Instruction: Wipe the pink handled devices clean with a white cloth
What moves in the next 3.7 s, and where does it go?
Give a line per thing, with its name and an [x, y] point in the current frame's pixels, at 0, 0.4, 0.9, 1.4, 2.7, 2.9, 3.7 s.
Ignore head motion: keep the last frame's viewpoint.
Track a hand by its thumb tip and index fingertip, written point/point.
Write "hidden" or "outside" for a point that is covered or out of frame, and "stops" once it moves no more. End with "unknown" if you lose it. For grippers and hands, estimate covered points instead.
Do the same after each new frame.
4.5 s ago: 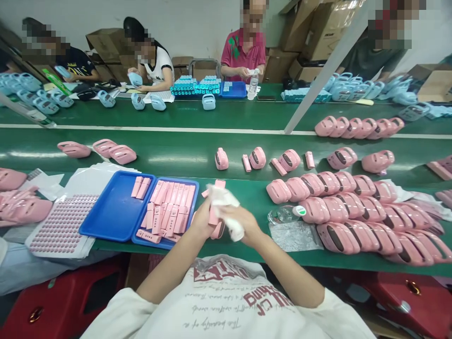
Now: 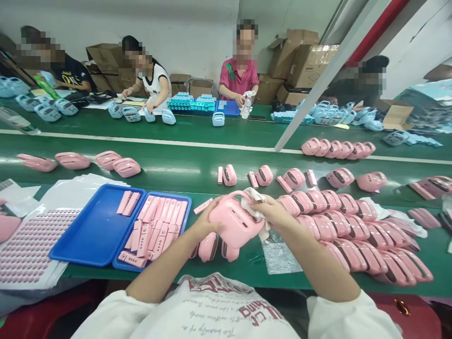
white cloth: [253, 202] [249, 212] [247, 203] [244, 195] hidden [243, 198] [219, 222]
pink handled device: [235, 218] [215, 217] [218, 217] [222, 217] [210, 212] [218, 221] [218, 202]
left hand: [222, 223]/[227, 198] [199, 207]/[219, 207] unknown
right hand: [248, 203]/[244, 202] [251, 213]/[240, 206] unknown

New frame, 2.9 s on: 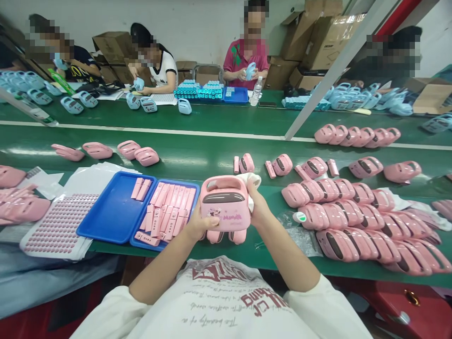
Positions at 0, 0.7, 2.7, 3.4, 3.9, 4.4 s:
white cloth: [250, 183] [226, 206] hidden [273, 205] [268, 205] [267, 210]
pink handled device: [225, 203] [224, 187] hidden [228, 163] stops
left hand: [218, 218]/[221, 191] [210, 189]/[223, 193] [174, 197]/[170, 194] [220, 202]/[218, 204] [223, 201]/[221, 202] [213, 201]/[213, 200]
right hand: [246, 178]/[226, 184] [211, 221]/[207, 203] unknown

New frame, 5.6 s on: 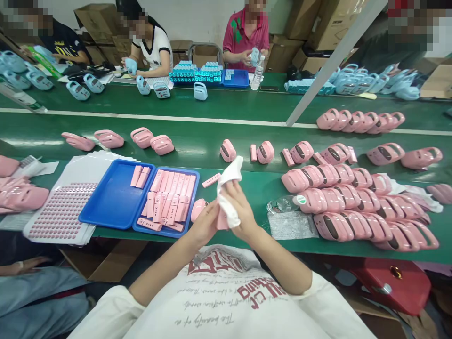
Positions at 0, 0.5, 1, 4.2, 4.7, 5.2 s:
white cloth: [229, 191] [237, 177] [215, 204] hidden [294, 193] [230, 188]
pink handled device: [162, 144] [162, 144] [162, 144] [228, 184] [229, 175] [222, 167]
small pink microphone: [222, 217] [214, 200] hidden [237, 151] stops
clear plastic bottle with green-white cap: [285, 204] [285, 204] [285, 204] hidden [282, 196] [282, 189]
left hand: [219, 205]/[228, 204] [213, 196]/[222, 207] unknown
right hand: [225, 219]/[218, 198] [249, 174]/[236, 171] [212, 231]/[205, 210] unknown

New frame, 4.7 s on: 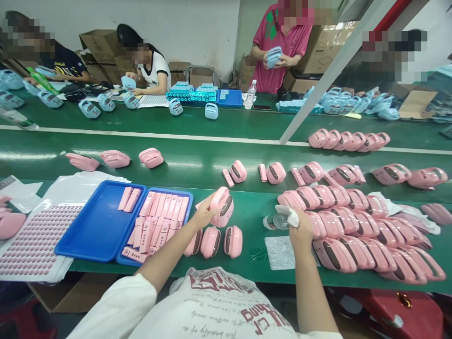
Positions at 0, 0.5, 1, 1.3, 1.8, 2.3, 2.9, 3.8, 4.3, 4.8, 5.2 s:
white cloth: [292, 218] [222, 224] [236, 208] [228, 210] [245, 200] [243, 199] [246, 192] [243, 204] [227, 203] [217, 203] [229, 171]
pink handled device: [222, 206] [210, 218] [208, 233] [206, 235] [220, 233] [226, 229] [229, 227] [224, 208] [222, 217] [216, 220] [222, 175]
left hand: [220, 208]/[225, 198] [208, 218]/[216, 207] [207, 222]/[213, 207] [206, 226]/[213, 206] [208, 214]/[214, 203] [232, 257]/[225, 207] [228, 251]/[229, 206] [208, 202]/[228, 200] [219, 231]/[217, 201] [218, 237]/[211, 200] [174, 245]/[173, 240]
right hand: [293, 217]/[289, 209] [216, 239]/[219, 206] [218, 242]/[221, 206] [218, 241]/[216, 203] [231, 203]/[229, 199] [241, 192]/[244, 207] [256, 176]/[242, 189] [227, 236]/[240, 203] [237, 187]/[227, 195] [211, 202]/[224, 210] [218, 166]/[222, 169]

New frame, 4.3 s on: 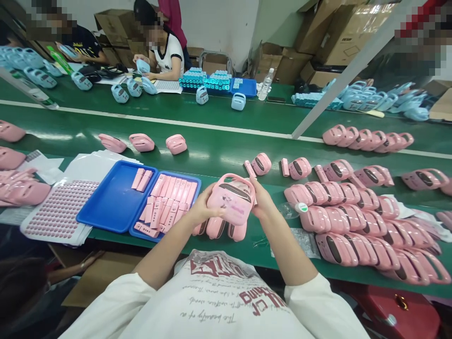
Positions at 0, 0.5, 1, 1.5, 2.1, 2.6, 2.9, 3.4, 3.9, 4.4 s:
white cloth: [236, 188] [226, 188] [237, 160] [240, 157] [208, 197] [242, 192] [261, 186] [273, 209] [301, 206] [322, 221]
pink handled device: [231, 200] [224, 204] [231, 164] [235, 155] stops
small pink microphone: hidden hidden hidden [184, 221] [208, 208] [234, 202] [256, 215] [268, 230] [277, 225] [286, 213]
left hand: [227, 212]/[226, 185] [224, 220]/[219, 185] [181, 225]/[180, 221] [186, 221]/[183, 221] [211, 213]/[209, 203] [231, 205]/[234, 205] [250, 210]/[259, 213] [262, 211]/[270, 218] [278, 205]/[273, 214] [288, 209]/[288, 215]
right hand: [247, 173]/[236, 181] [220, 186]/[231, 196] [227, 155]/[230, 158] [239, 142]/[237, 145] [212, 204]/[204, 196] [238, 197]/[240, 188] [263, 204]/[255, 194] [274, 224]/[262, 216] [339, 202]/[314, 192] [333, 225]/[303, 207]

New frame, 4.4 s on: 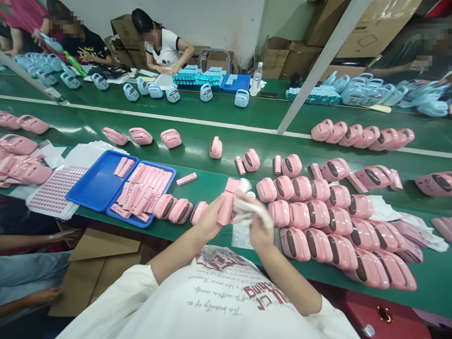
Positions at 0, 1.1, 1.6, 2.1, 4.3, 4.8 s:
white cloth: [251, 207] [221, 227] [288, 184] [276, 201] [317, 229] [316, 227]
small pink microphone: [228, 201] [230, 194] [213, 176] hidden [236, 143] [236, 143]
left hand: [227, 196]/[232, 203] [226, 203]/[230, 206] [216, 178]/[215, 182] unknown
right hand: [255, 211]/[241, 195] [216, 227]/[208, 212] [283, 185]/[283, 165] [282, 196]/[278, 198] [347, 228]/[326, 232] [344, 225]/[324, 229]

